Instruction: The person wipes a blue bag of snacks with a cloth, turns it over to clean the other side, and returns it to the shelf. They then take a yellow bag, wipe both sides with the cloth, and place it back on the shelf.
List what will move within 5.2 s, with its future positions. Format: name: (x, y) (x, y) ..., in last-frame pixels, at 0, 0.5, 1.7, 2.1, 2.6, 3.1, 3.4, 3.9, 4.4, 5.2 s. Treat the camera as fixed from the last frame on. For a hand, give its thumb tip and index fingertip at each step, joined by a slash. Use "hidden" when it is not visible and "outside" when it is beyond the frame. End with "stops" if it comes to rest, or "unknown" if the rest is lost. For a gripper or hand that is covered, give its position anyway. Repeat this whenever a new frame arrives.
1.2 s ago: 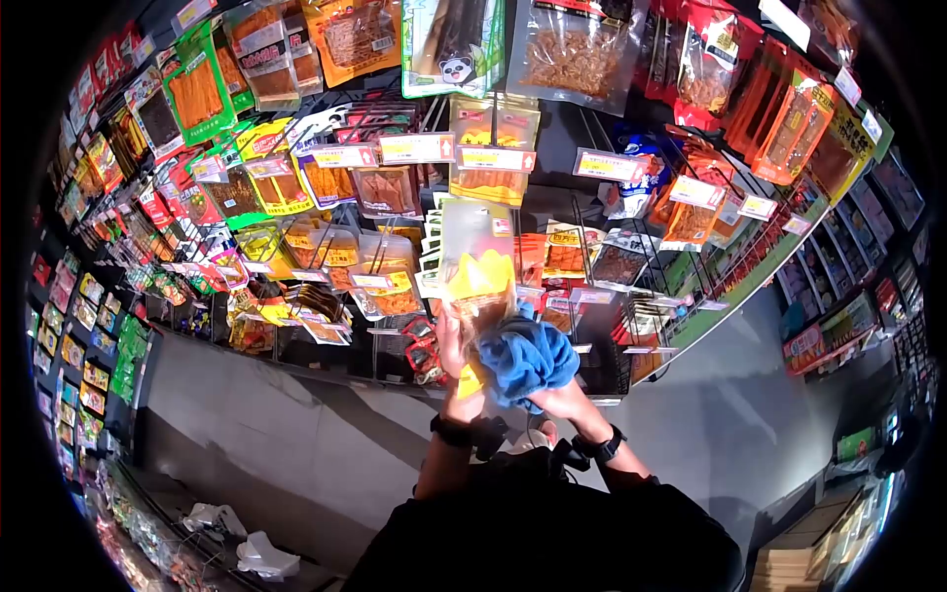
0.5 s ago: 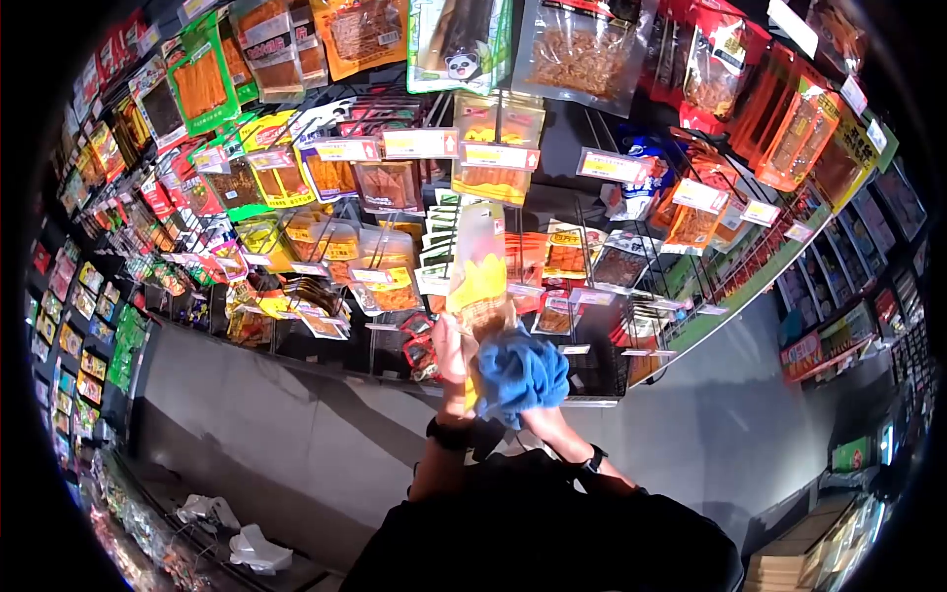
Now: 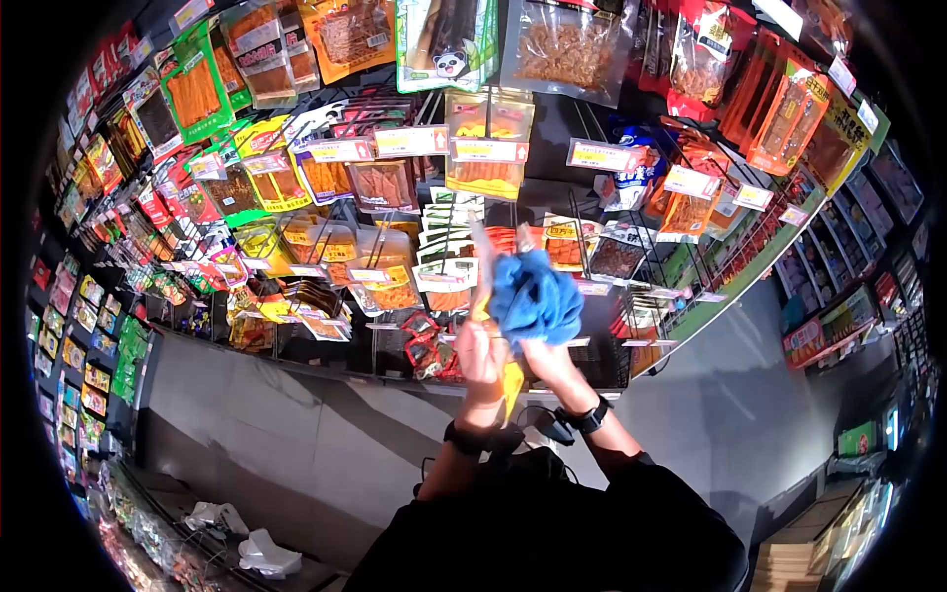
blue cloth: (534, 299) (537, 322) (555, 340) (584, 337) (601, 322) (542, 323) (512, 371) (518, 354) (539, 327) (600, 320)
yellow and clear bag of spicy sticks: (488, 314) (494, 304) (503, 286) (527, 305) (437, 268) (500, 273) (484, 287) (474, 282) (506, 276) (532, 301)
left hand: (476, 331)/(482, 308) (470, 321)/(487, 320) (490, 348)/(474, 272) (479, 308)/(450, 271) (433, 302)/(433, 286) (476, 349)/(484, 304) (463, 334)/(470, 287) (459, 330)/(460, 284) (503, 335)/(495, 286) (495, 316)/(512, 306)
right hand: (510, 328)/(514, 304) (518, 340)/(520, 314) (516, 367)/(529, 325) (559, 347)/(548, 334) (597, 341)/(591, 316) (505, 362)/(513, 320) (488, 388)/(487, 349) (497, 367)/(498, 333) (510, 349)/(518, 311) (575, 330)/(587, 308)

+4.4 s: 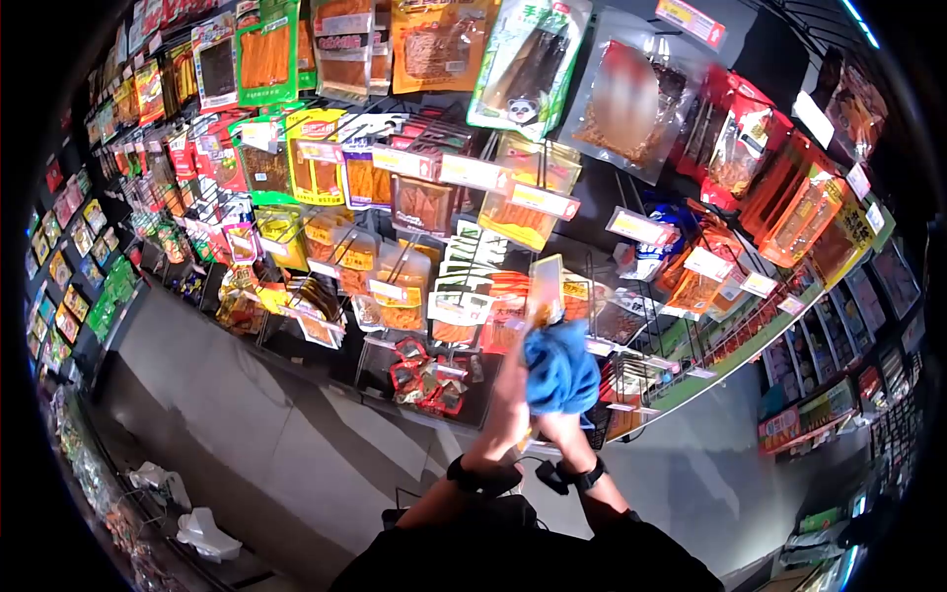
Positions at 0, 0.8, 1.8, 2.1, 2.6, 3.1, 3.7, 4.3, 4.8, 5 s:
blue cloth: (559, 370) (606, 374) (658, 330) (665, 308) (660, 312) (673, 402) (650, 430) (575, 331) (503, 378) (566, 324)
yellow and clear bag of spicy sticks: (539, 318) (544, 348) (600, 301) (605, 284) (596, 282) (602, 227) stops
yellow and clear bag of spicy sticks: (528, 195) (528, 195) (528, 195) (528, 195) (528, 195) (528, 195) (531, 195) (527, 305) (474, 301) (512, 330)
left hand: (535, 369)/(530, 325) (516, 353)/(531, 348) (626, 249)/(626, 243) (628, 229)/(630, 223) (631, 215)/(629, 214) (554, 201)/(541, 198) (539, 228)/(523, 235) (524, 352)/(521, 335) (460, 354)/(457, 322) (497, 356)/(508, 346)
right hand: (528, 385)/(542, 352) (582, 380)/(596, 363) (632, 332)/(636, 317) (640, 312)/(645, 300) (641, 316)/(641, 308) (681, 401)/(674, 394) (657, 430)/(653, 421) (541, 344)/(570, 303) (478, 390)/(490, 350) (534, 337)/(546, 317)

